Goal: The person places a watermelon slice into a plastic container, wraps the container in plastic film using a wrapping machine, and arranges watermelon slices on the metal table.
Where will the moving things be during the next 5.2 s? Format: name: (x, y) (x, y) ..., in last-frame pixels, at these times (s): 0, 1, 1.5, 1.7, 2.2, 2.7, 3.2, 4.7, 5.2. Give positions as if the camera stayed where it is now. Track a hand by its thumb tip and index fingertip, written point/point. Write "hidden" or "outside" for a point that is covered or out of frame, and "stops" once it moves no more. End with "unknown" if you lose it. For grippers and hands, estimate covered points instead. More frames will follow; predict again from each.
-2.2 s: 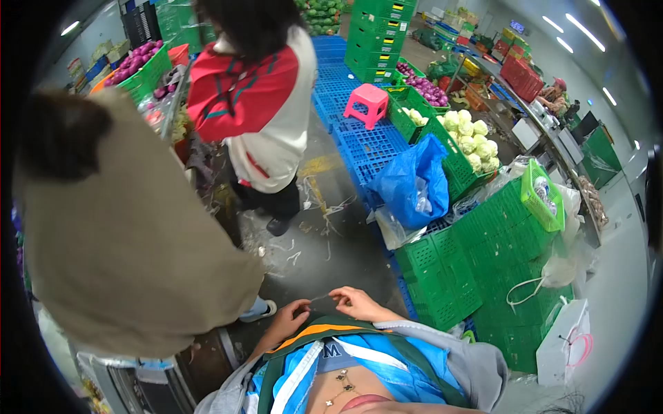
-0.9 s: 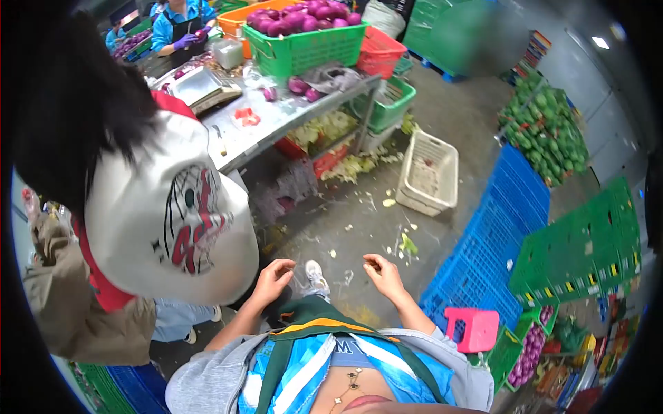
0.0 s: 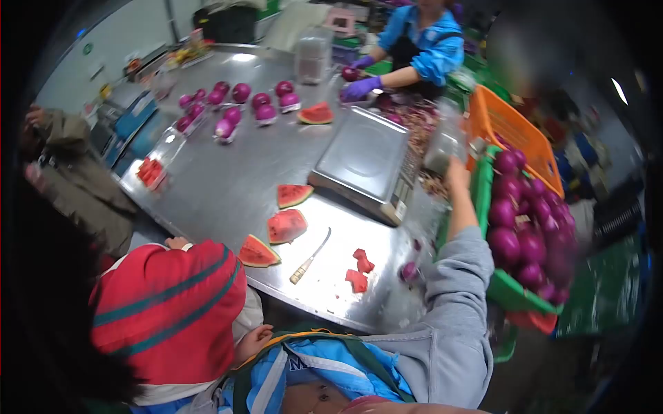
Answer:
large watermelon chunk with rind: (287, 226) (287, 226) (287, 226) (285, 225) (283, 225) (249, 237) (241, 250) (197, 401) (195, 376)
clear plastic tray: hidden (393, 117) (236, 259) (228, 266) (215, 254) (239, 245) (226, 254) (190, 410) (186, 384)
left hand: (269, 335)/(271, 327) (284, 276)/(278, 258) (223, 272)/(216, 254) (220, 279)/(211, 260) (214, 270)/(208, 259) (235, 260)/(231, 241) (213, 267)/(223, 241) outside/(166, 400) (164, 390)/(161, 373)
right hand: (452, 164)/(452, 161) (385, 143)/(384, 143) (299, 240)/(299, 200) (294, 234)/(286, 199) (288, 233)/(289, 209) (252, 254)/(255, 218) (265, 258)/(284, 223) (193, 404)/(187, 390) (192, 378)/(189, 361)

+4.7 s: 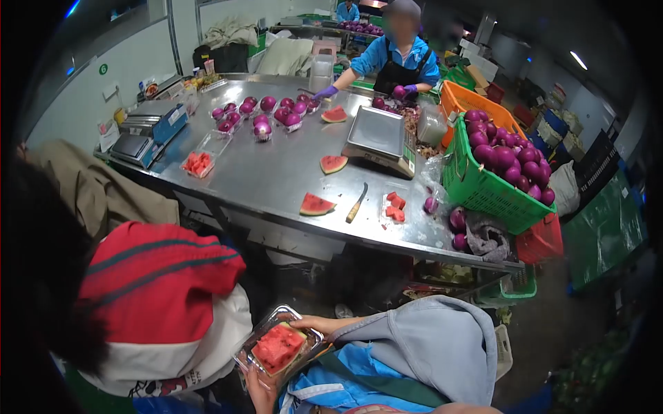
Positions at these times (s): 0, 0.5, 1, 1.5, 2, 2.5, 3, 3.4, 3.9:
large watermelon chunk with rind: (279, 348) (279, 309) (290, 237) (260, 226) (258, 170) (269, 165) (257, 190) (242, 159) (213, 149)
clear plastic tray: (280, 348) (279, 310) (287, 242) (261, 231) (255, 174) (265, 171) (254, 195) (239, 164) (212, 154)
left hand: (250, 368)/(243, 352) (250, 323)/(243, 308) (261, 237)/(258, 226) (228, 232)/(231, 225) (205, 213)/(199, 213) (177, 227)/(171, 233) (295, 186)/(302, 180) (206, 144)/(204, 132) (117, 209)/(108, 206)
right hand: (290, 326)/(275, 321) (292, 286)/(280, 281) (308, 215)/(301, 216) (274, 201)/(266, 204) (276, 154)/(272, 154) (285, 150)/(282, 153) (278, 162)/(275, 166) (257, 150)/(260, 150) (227, 138)/(229, 141)

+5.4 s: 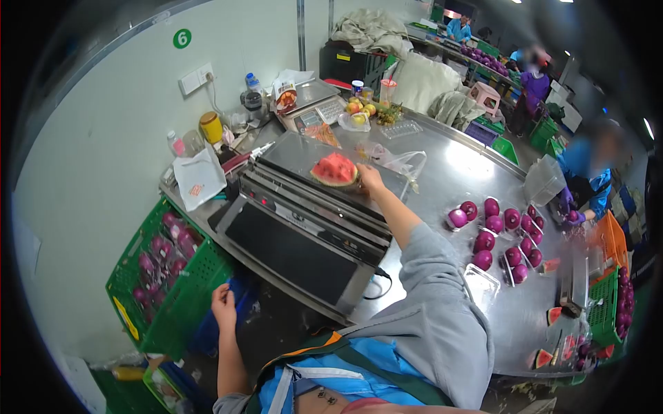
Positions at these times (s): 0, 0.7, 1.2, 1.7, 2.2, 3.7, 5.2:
large watermelon chunk with rind: (335, 170) (319, 167) (319, 167) (319, 167) (319, 167) (312, 166) (271, 248)
clear plastic tray: (335, 174) (319, 172) (319, 172) (319, 172) (319, 172) (312, 166) (271, 250)
sheet of plastic wrap film: (306, 207) (305, 190) (296, 184) (300, 186) (288, 159) (312, 171) (270, 244)
left hand: (229, 293)/(227, 287) (257, 163)/(260, 160) (251, 163)/(257, 162) (258, 166)/(267, 171) (238, 125)/(241, 127) (294, 140)/(306, 144) (231, 220)/(228, 227)
right hand: (359, 163)/(359, 165) (360, 198)/(365, 196) (341, 177)/(347, 172) (334, 209)/(325, 200) (344, 180)/(343, 179) (340, 155)/(341, 157) (307, 264)/(298, 270)

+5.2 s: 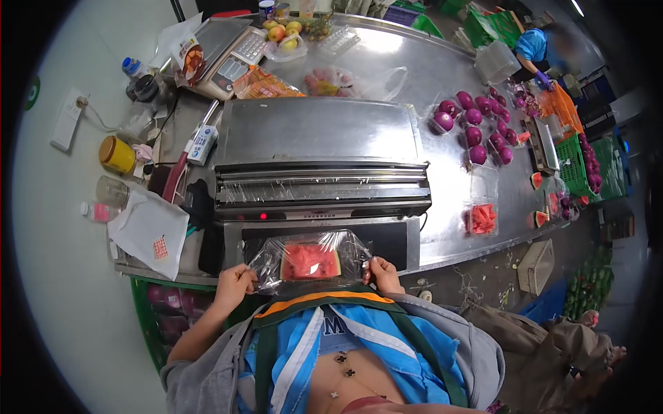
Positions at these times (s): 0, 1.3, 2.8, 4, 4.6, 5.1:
large watermelon chunk with rind: (311, 261) (321, 329) (425, 354) (383, 311) (326, 263) (288, 255)
clear plastic tray: (311, 262) (317, 326) (418, 352) (378, 305) (322, 253) (284, 247)
sheet of plastic wrap film: (309, 259) (315, 318) (417, 346) (374, 297) (321, 241) (282, 238)
left hand: (253, 271)/(256, 280) (327, 321)/(324, 329) (424, 344)/(428, 344) (390, 329)/(398, 304) (311, 262)/(327, 244) (238, 255)/(268, 233)
right hand: (371, 257)/(365, 267) (316, 316)/(310, 311) (445, 358)/(428, 327) (423, 304)/(405, 291) (380, 265)/(352, 250) (340, 264)/(321, 237)

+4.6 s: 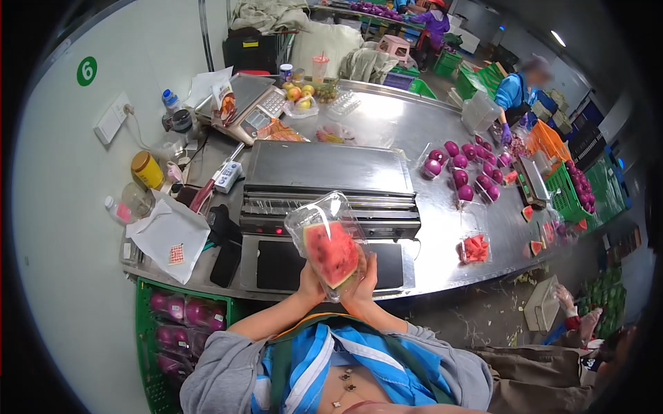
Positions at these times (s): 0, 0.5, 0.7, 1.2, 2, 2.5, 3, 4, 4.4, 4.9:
large watermelon chunk with rind: (331, 254) (303, 241) (277, 239) (260, 229) (266, 227) (198, 160) (204, 152) (223, 151) stops
clear plastic tray: (328, 246) (298, 236) (274, 233) (257, 225) (262, 222) (196, 158) (203, 150) (223, 150) stops
sheet of plastic wrap film: (327, 240) (296, 231) (272, 228) (255, 221) (260, 217) (195, 156) (203, 149) (223, 150) stops
left hand: (319, 252)/(332, 240) (261, 237)/(287, 227) (243, 233)/(269, 225) (224, 240)/(249, 222) (228, 227)/(256, 213) (182, 159)/(196, 157) (190, 155)/(199, 156) (193, 147)/(189, 147) (238, 158)/(239, 150) (465, 250)/(467, 244)
right hand: (376, 254)/(353, 244) (343, 245)/(328, 231) (310, 253)/(311, 232) (277, 259)/(281, 236) (290, 258)/(315, 212) (318, 270)/(320, 252) (318, 255)/(322, 243) (327, 263)/(328, 251) (382, 300)/(381, 286) (479, 338)/(482, 329)

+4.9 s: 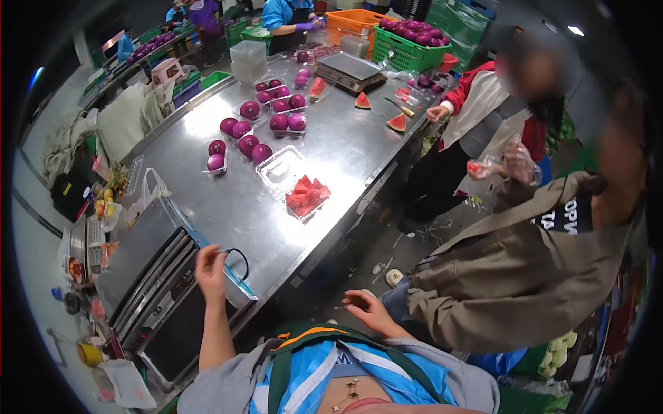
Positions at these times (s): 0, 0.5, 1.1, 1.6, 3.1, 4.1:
small watermelon cube: hidden hidden hidden (309, 173) (400, 82) hidden
left hand: (219, 256)/(216, 248) (300, 193)/(298, 189) (316, 176)/(314, 173) (309, 174)/(304, 173) (391, 87)/(400, 76) (351, 96)/(353, 88)
right hand: (348, 309)/(346, 295) (389, 245)/(389, 235) (377, 190)/(375, 182) (377, 181)/(373, 174) (375, 176)/(371, 170) (412, 156)/(411, 150)

